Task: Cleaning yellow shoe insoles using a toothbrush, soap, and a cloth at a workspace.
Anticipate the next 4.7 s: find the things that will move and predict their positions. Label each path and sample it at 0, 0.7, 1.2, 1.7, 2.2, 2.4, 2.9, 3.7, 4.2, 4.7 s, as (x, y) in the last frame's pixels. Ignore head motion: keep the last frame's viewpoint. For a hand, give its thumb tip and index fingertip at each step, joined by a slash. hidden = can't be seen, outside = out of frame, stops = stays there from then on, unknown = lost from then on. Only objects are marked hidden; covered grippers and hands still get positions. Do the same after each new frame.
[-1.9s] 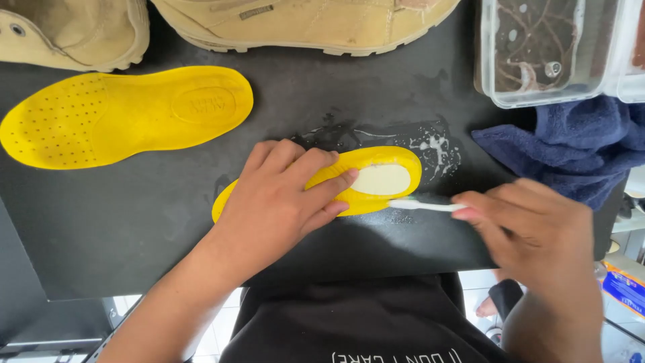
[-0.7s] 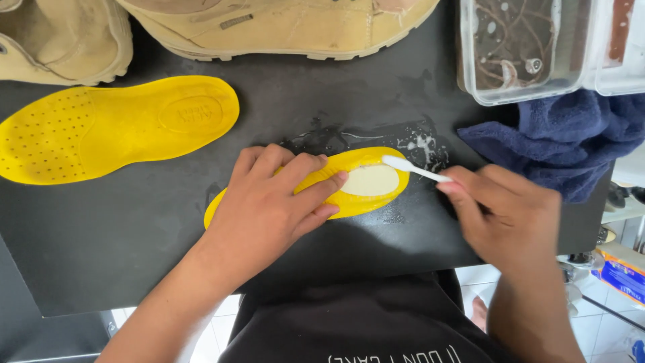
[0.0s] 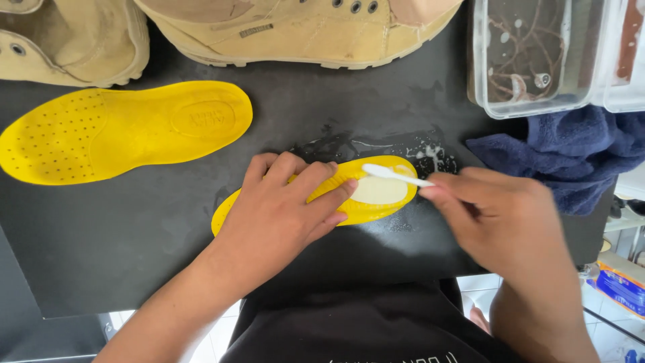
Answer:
white and teal toothbrush: (431, 185) (456, 179) (464, 200) (469, 213) (461, 213) (466, 214) (476, 205) (456, 224) (431, 244) outside
left hand: (340, 212)/(349, 184) (340, 210)/(346, 186) (340, 211)/(350, 185) (343, 210)/(351, 184) (344, 209)/(352, 186) (343, 209)/(352, 185) (341, 211)/(348, 187) (344, 211)/(350, 186) (346, 211)/(353, 187) (351, 227)/(356, 192)
right hand: (429, 190)/(425, 183) (460, 191)/(455, 180) (465, 208)/(453, 207) (463, 220)/(452, 214) (456, 219)/(446, 215) (466, 213)/(455, 215) (471, 208)/(466, 205) (457, 235)/(441, 241) (418, 250)/(408, 269) outside

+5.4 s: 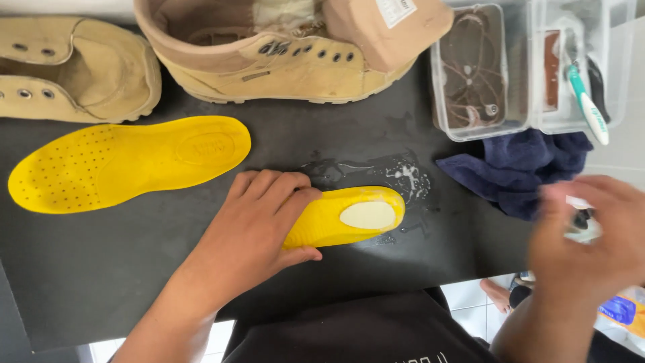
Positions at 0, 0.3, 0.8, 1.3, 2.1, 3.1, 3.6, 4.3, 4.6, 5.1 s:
yellow insole: (312, 220) (313, 223) (308, 225) (309, 223) (313, 223) (314, 222) (316, 223) (311, 216) (318, 214) (324, 203)
navy blue cloth: (519, 168) (505, 181) (360, 207) (442, 228) (413, 217) (424, 201) (440, 196) (271, 297) (459, 184) (456, 228)
left hand: (320, 259)/(315, 198) (317, 253)/(318, 197) (317, 255)/(320, 202) (316, 249)/(322, 197) (317, 251)/(325, 197) (317, 251)/(324, 196) (315, 249)/(325, 197) (304, 258)/(288, 183) (314, 250)/(296, 183) (326, 239)/(308, 177)
right hand: (510, 177)/(548, 173) (467, 199)/(503, 187) (365, 230)/(362, 200) (427, 240)/(434, 220) (402, 229)/(404, 188) (420, 205)/(409, 187) (431, 221)/(442, 187) (295, 307)/(274, 272) (437, 219)/(437, 180) (424, 253)/(426, 223)

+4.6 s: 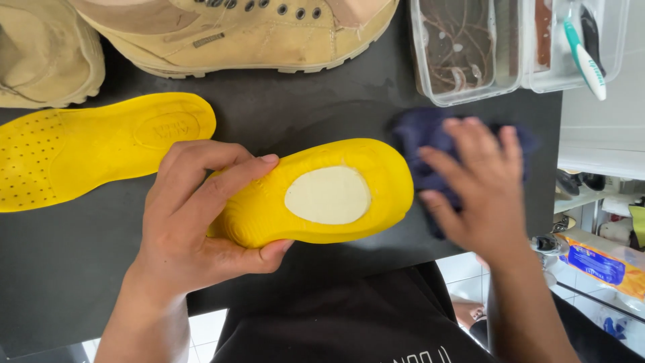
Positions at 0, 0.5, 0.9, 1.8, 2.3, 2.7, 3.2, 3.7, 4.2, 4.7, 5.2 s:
yellow insole: (294, 196) (302, 184) (310, 212) (318, 176) (321, 178) (324, 178) (309, 170) (296, 178) stops
white and teal toothbrush: (579, 52) (579, 52) (579, 52) (579, 52) (579, 52) (579, 52) (579, 52) (580, 79) (588, 88) (501, 89) (502, 86)
navy blue cloth: (448, 156) (451, 202) (481, 191) (508, 174) (451, 148) (455, 145) (485, 135) stops
left hand: (293, 235)/(268, 164) (307, 222)/(281, 156) (294, 209)/(320, 174) (337, 222)/(320, 158) (312, 208)/(308, 163) (308, 206)/(312, 166) (306, 212)/(317, 166) (292, 215)/(312, 169) (291, 214)/(311, 168) (310, 217)/(310, 167) (309, 213)/(310, 167)
right hand: (427, 195)/(426, 153) (415, 230)/(417, 199) (507, 182)/(495, 156) (488, 202)/(549, 170) (454, 189)/(508, 149) (412, 181)/(456, 127) (467, 155)/(522, 115) (583, 110)/(604, 103) (611, 122)/(606, 112) (521, 98)/(520, 86) (540, 101)/(528, 96)

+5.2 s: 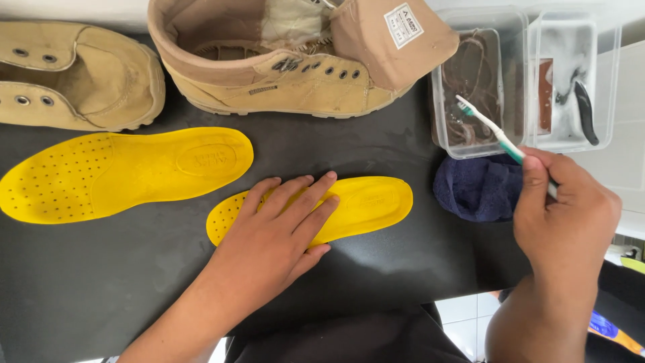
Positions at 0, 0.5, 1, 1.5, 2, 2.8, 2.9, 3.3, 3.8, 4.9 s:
white and teal toothbrush: (507, 144) (524, 161) (422, 228) (415, 229) (430, 235) (445, 234) (427, 233) (393, 234) (448, 225) (431, 224)
left hand: (327, 246)/(331, 203) (328, 248)/(330, 205) (331, 244)/(338, 199) (332, 248)/(337, 196) (333, 246)/(334, 193) (336, 247)/(339, 194) stops
right hand: (541, 161)/(530, 155) (553, 173)/(545, 181) (441, 238)/(436, 225) (427, 243)/(419, 222) (439, 251)/(425, 230) (446, 249)/(437, 233) (431, 252)/(424, 241) (407, 242)/(407, 229) (453, 239)/(453, 224) (428, 241)/(426, 231)

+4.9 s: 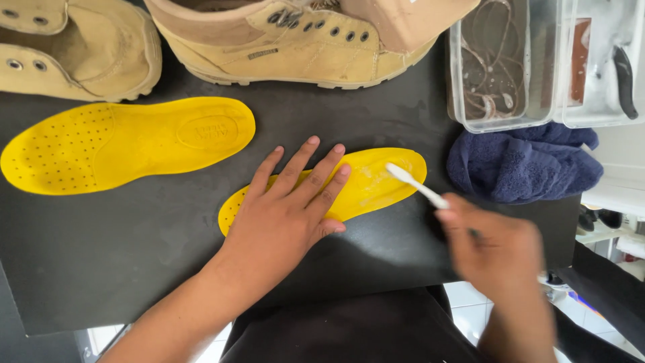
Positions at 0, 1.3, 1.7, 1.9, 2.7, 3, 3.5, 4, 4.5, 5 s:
white and teal toothbrush: (441, 203) (421, 197) (412, 199) (404, 202) (405, 214) (419, 230) (452, 200) (452, 204) (452, 206) (467, 202)
right hand: (437, 221)/(435, 210) (420, 212)/(427, 198) (418, 208)/(427, 189) (412, 211)/(423, 191) (411, 224)/(415, 206) (429, 233)/(437, 216) (457, 209)/(464, 194) (455, 218)/(458, 202) (454, 223)/(454, 207) (466, 221)/(461, 204)

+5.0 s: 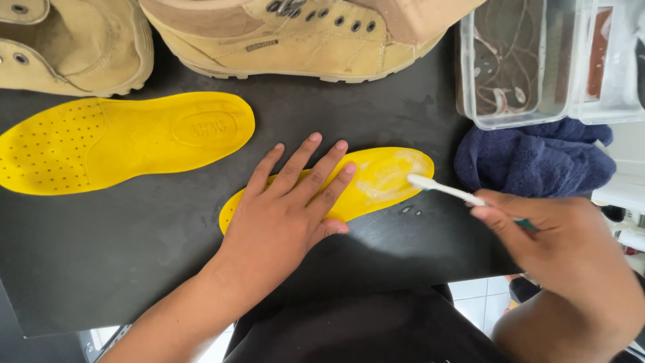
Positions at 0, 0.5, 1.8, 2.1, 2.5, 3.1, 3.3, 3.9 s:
white and teal toothbrush: (476, 202) (447, 186) (466, 202) (434, 231) (472, 214) (485, 204) (470, 211) (463, 210)
right hand: (474, 221)/(469, 203) (454, 199)/(456, 183) (470, 216)/(472, 207) (438, 239)/(438, 227) (471, 230)/(476, 213) (482, 220)/(483, 197) (480, 223)/(478, 205) (472, 222)/(468, 203)

